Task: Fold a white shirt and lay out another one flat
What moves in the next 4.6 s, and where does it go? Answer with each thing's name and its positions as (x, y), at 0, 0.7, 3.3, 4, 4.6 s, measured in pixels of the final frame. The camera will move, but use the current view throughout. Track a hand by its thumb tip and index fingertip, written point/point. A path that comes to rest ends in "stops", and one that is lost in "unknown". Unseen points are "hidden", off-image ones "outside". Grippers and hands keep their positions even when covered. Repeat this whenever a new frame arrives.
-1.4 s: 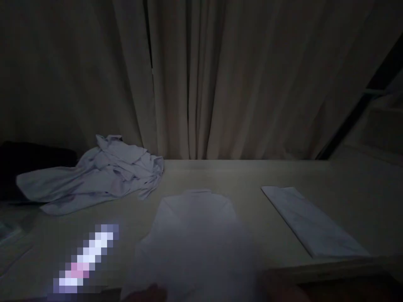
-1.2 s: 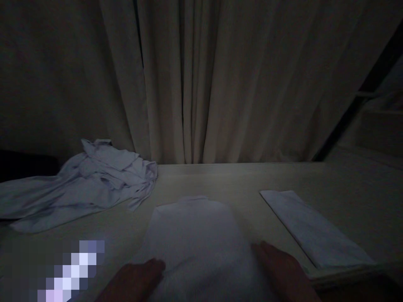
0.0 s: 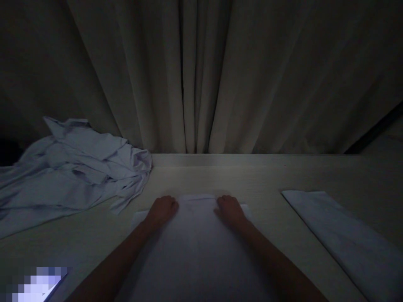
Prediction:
white collared shirt: (196, 250) (195, 249) (193, 264) (204, 280) (203, 286)
left hand: (177, 205)/(175, 209) (155, 215)/(153, 216) outside outside outside
right hand: (216, 210)/(219, 205) (230, 211)/(233, 206) outside/(281, 295) outside outside

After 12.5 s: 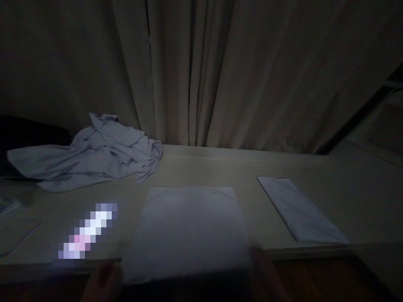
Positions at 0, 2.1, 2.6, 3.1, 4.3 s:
white collared shirt: (189, 232) (187, 222) (186, 228) (169, 227) (198, 230)
right hand: (251, 250)/(249, 248) (231, 232)/(231, 228) (213, 242)/(219, 223) (170, 269)/(167, 244) (257, 268)/(254, 249)

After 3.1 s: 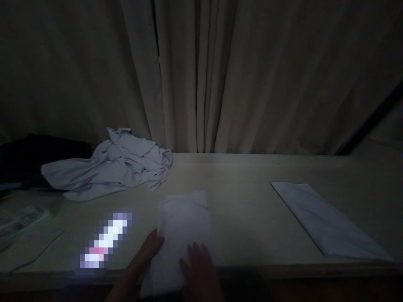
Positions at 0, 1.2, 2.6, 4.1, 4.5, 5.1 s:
white collared shirt: (183, 237) (213, 240) (212, 237) (210, 223) (210, 227) (206, 236)
left hand: (166, 235)/(170, 226) (153, 271)/(160, 256) (152, 284)/(163, 267) unknown
right hand: (186, 283)/(181, 255) (281, 287)/(275, 264) (277, 274)/(265, 258) (297, 205)/(300, 197) (256, 182)/(262, 175) (261, 244)/(269, 243)

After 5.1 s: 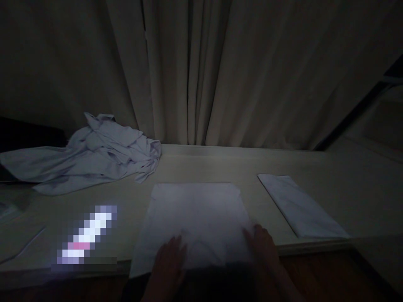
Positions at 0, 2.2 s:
white collared shirt: (195, 226) (172, 225)
right hand: (246, 230)/(253, 229) (170, 273)/(170, 242)

